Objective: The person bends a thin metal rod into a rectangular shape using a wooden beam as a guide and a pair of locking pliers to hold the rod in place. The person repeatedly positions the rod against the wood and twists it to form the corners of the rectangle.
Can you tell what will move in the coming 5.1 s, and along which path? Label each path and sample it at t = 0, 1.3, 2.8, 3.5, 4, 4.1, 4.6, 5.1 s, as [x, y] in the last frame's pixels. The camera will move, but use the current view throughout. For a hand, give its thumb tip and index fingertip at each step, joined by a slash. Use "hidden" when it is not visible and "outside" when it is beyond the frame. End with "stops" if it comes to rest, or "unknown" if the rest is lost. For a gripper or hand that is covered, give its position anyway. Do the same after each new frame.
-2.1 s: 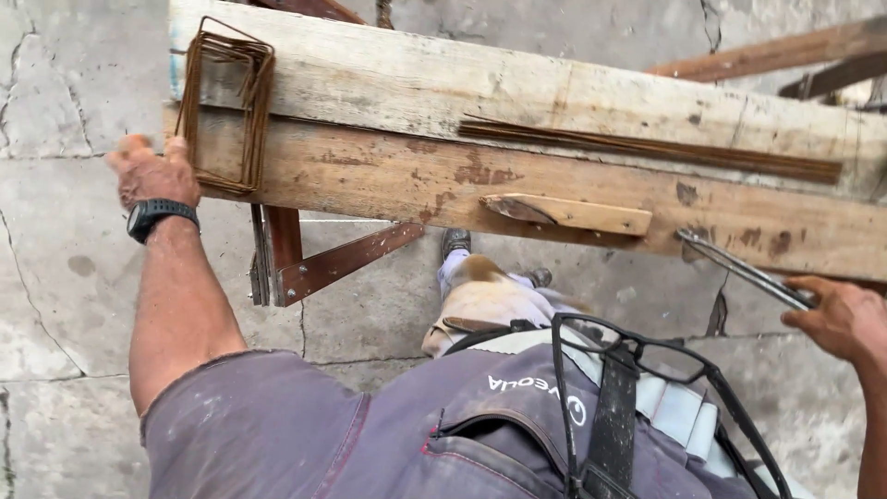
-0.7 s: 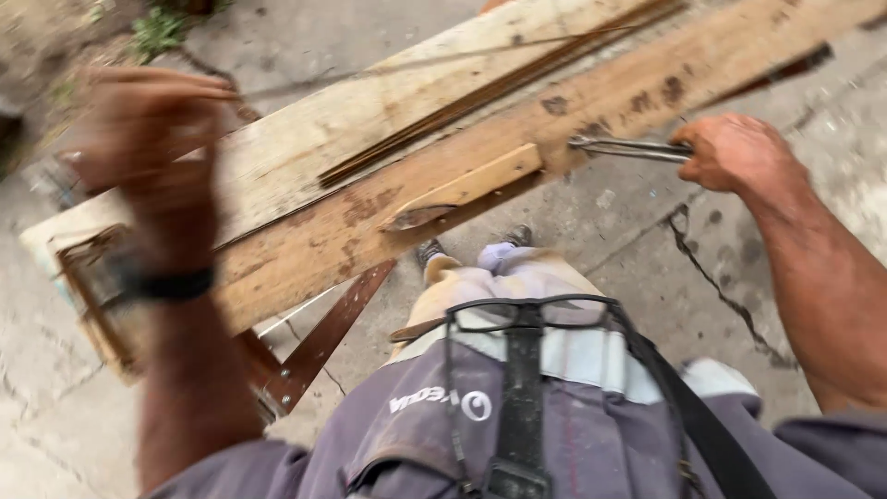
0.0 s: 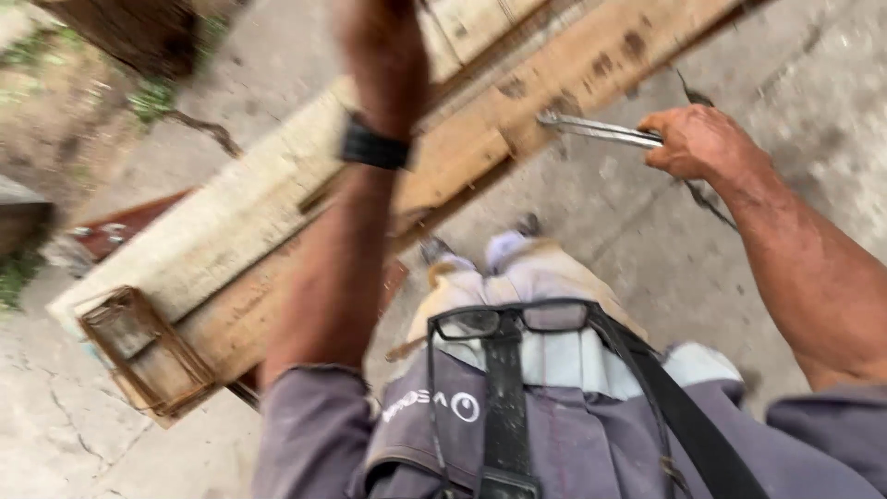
long steel pincers: [604, 130] [559, 182] [572, 161] [501, 229] [567, 206] [574, 191] [503, 146] [568, 117]
thin rusty metal rod: hidden [336, 292] [359, 286] [336, 290] [340, 300] [346, 298] [412, 198] [555, 171]
left hand: outside/[403, 15] [364, 265]/[347, 269] [364, 268]/[350, 278] [363, 265]/[351, 272] [367, 268]/[354, 282] [353, 259]/[343, 275] [506, 207]/[504, 195] [393, 258]/[394, 252]
right hand: [654, 154]/[640, 130] [582, 223]/[585, 228] [625, 182]/[636, 175] [473, 266]/[476, 271] [573, 242]/[551, 240] [578, 234]/[565, 243] [528, 208]/[536, 209] [609, 147]/[619, 147]

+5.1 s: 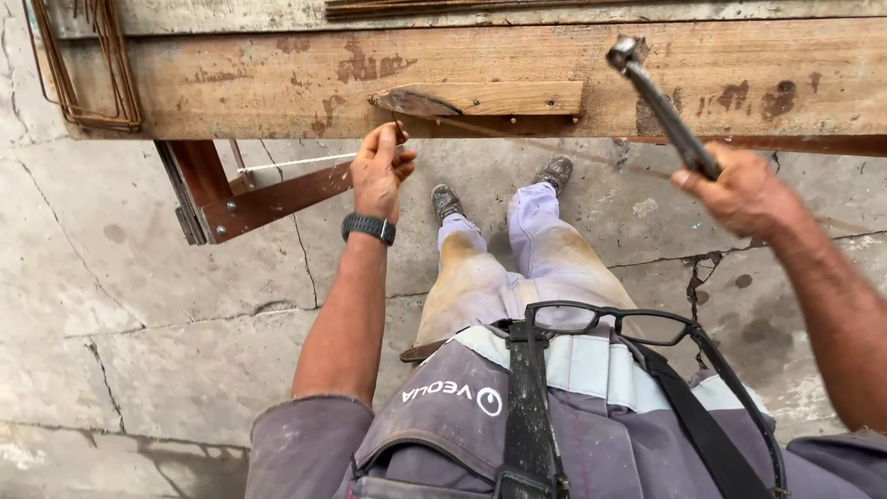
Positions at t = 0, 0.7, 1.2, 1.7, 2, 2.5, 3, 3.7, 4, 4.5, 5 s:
long steel pincers: [668, 116] [707, 68] [689, 152] [663, 158] [658, 161] [583, 196] [537, 193] [533, 193] [529, 186] [619, 200] [658, 192]
thin rusty metal rod: [610, 162] [635, 122] [658, 119] [647, 124] [652, 119] [579, 123] [578, 125] [579, 124] [578, 126] [580, 122] [599, 115]
left hand: [390, 130]/[396, 125] [443, 131]/[446, 146] [438, 125]/[445, 145] [435, 126]/[438, 146] [433, 125]/[437, 147] [440, 124]/[445, 148] [441, 123]/[452, 152] [440, 121]/[460, 150] [439, 125]/[461, 153] [440, 124]/[461, 147] [442, 137]/[452, 151]
right hand: [680, 178]/[687, 186] [703, 126]/[724, 131] [724, 175]/[696, 176] [701, 169]/[668, 177] [678, 178]/[690, 210] [555, 256]/[562, 261] [490, 227]/[492, 232] [491, 213]/[485, 221] [480, 207]/[475, 213] [580, 242]/[579, 242] [594, 240]/[587, 254]

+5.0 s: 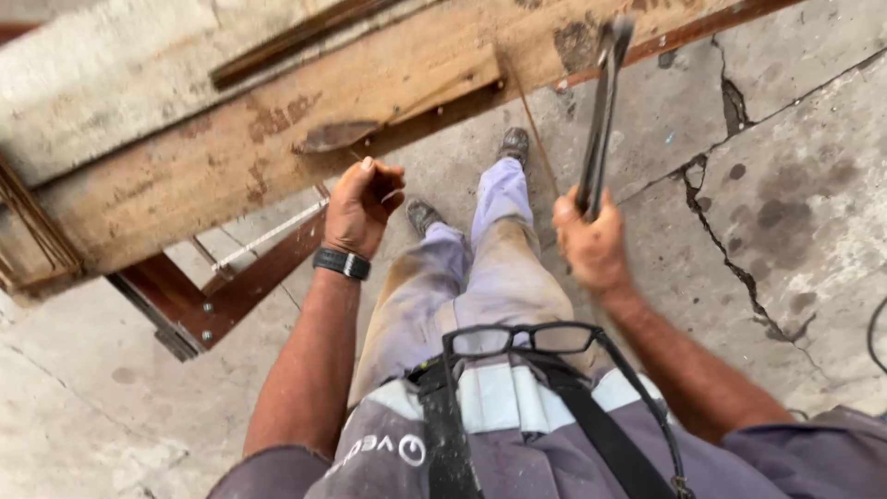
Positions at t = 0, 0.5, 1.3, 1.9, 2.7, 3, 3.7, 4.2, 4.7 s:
long steel pincers: [600, 122] [520, 53] [536, 29] [602, 105] [584, 115] [536, 171] [489, 178] [504, 180] [544, 139]
thin rusty metal rod: [510, 72] [493, 95] [495, 92] [494, 93] [493, 94] [496, 99] [486, 101] [487, 98] [486, 144]
left hand: [369, 160]/[385, 168] [412, 147]/[442, 159] [440, 146]/[460, 163] [430, 124]/[456, 145] [430, 118]/[455, 142] [433, 118]/[460, 141] [435, 111]/[461, 151] [436, 113]/[461, 160] [448, 147]/[469, 183]
right hand: [560, 195]/[560, 212] [568, 91]/[587, 87] [581, 45]/[601, 39] [642, 104]/[612, 125] [641, 164]/[663, 146] [544, 245]/[543, 236] [458, 245]/[463, 245] [493, 245]/[472, 235] [523, 200]/[525, 207]

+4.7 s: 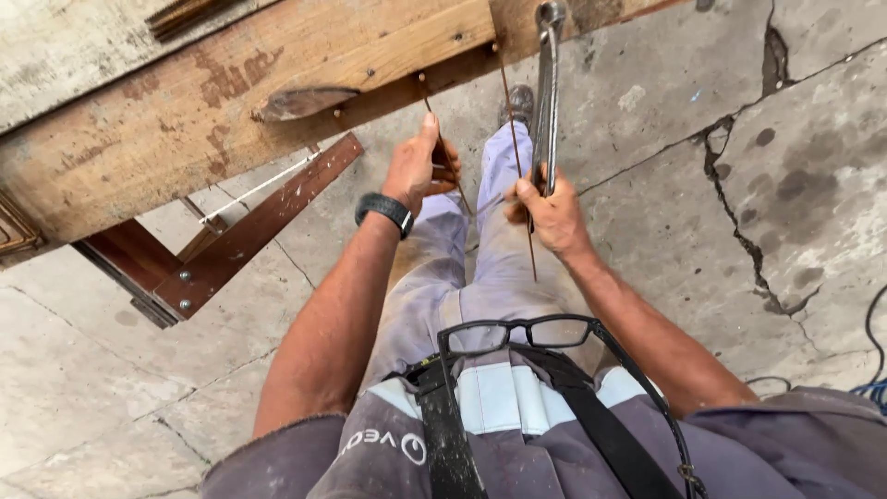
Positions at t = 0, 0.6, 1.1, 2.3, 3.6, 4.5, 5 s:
long steel pincers: [546, 108] [570, 104] [593, 65] outside [603, 62] [484, 149] [467, 145]
thin rusty metal rod: [478, 111] [483, 110] [485, 85] [426, 114] stops
left hand: [434, 113]/[457, 154] [438, 111]/[453, 143] [434, 84]/[450, 113] [341, 115]/[364, 140] [332, 117]/[363, 136] [335, 108]/[372, 130] [333, 112]/[372, 135]
right hand: [516, 179]/[518, 185] [537, 179]/[541, 183] [581, 152]/[585, 145] outside [660, 62]/[669, 106] [447, 221]/[446, 225] [422, 215]/[421, 215]

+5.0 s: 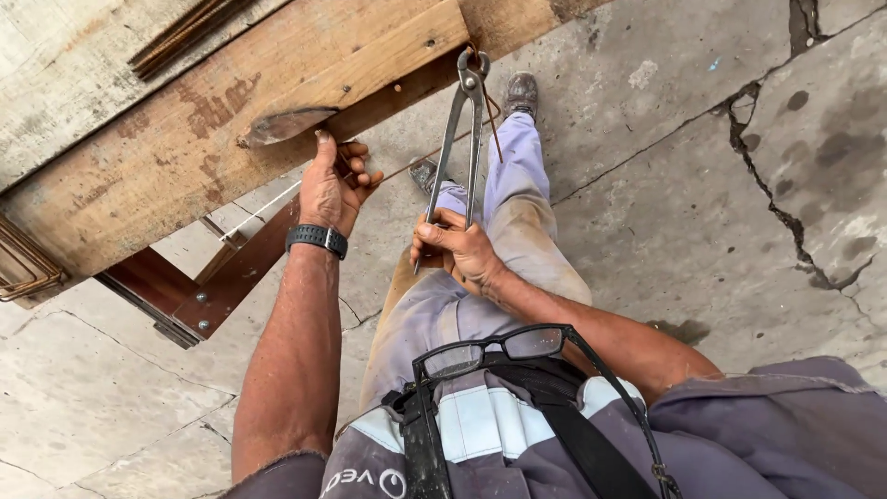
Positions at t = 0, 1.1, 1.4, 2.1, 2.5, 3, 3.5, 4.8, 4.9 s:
long steel pincers: [457, 152] [523, 76] [535, 78] [534, 71] [547, 68] [510, 46] outside [600, 55] [594, 47]
thin rusty metal rod: [413, 118] [410, 121] [417, 129] [415, 120] [405, 118] [417, 178] [453, 146] [458, 141] [456, 139]
left hand: [321, 133]/[363, 150] [318, 145]/[366, 158] [315, 141]/[358, 175] [313, 140]/[363, 152] [313, 134]/[341, 150] [368, 160]/[384, 160] [398, 110]/[420, 139] [394, 103]/[421, 119] [395, 103]/[422, 119]
right hand: [417, 226]/[417, 226] [503, 123]/[506, 129] [507, 117]/[509, 130] [507, 113]/[508, 125] [500, 109]/[505, 111] [510, 130]/[515, 124] [499, 36]/[507, 26] [624, 53]/[603, 73] [618, 47]/[598, 73]

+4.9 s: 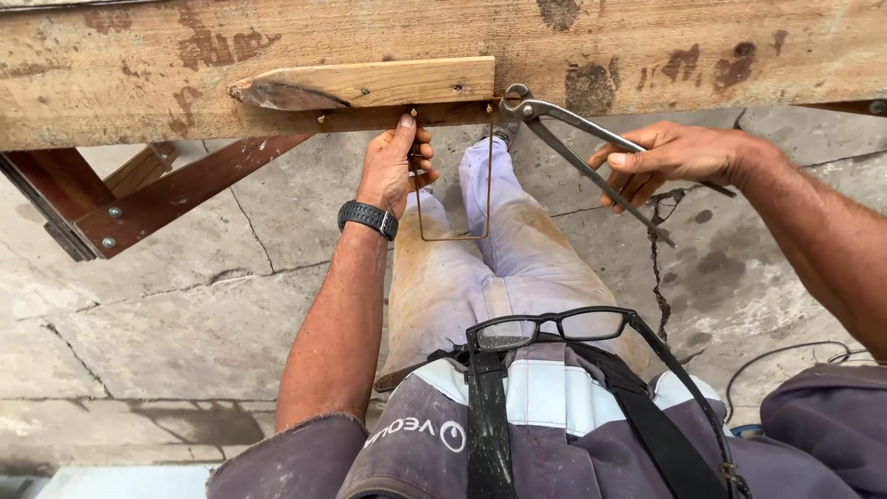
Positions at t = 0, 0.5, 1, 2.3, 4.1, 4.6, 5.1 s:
long steel pincers: [593, 150] [593, 142] [548, 166] [573, 231] hidden [683, 50] [582, 79]
thin rusty metal rod: [452, 169] [454, 169] [456, 169] hidden outside outside outside
left hand: [409, 115]/[427, 138] [406, 114]/[425, 138] [408, 115]/[429, 141] [448, 223]/[452, 214] outside outside outside
right hand: [611, 162]/[587, 168] [611, 153]/[606, 171] [553, 238]/[573, 226] [554, 238]/[569, 260] unknown

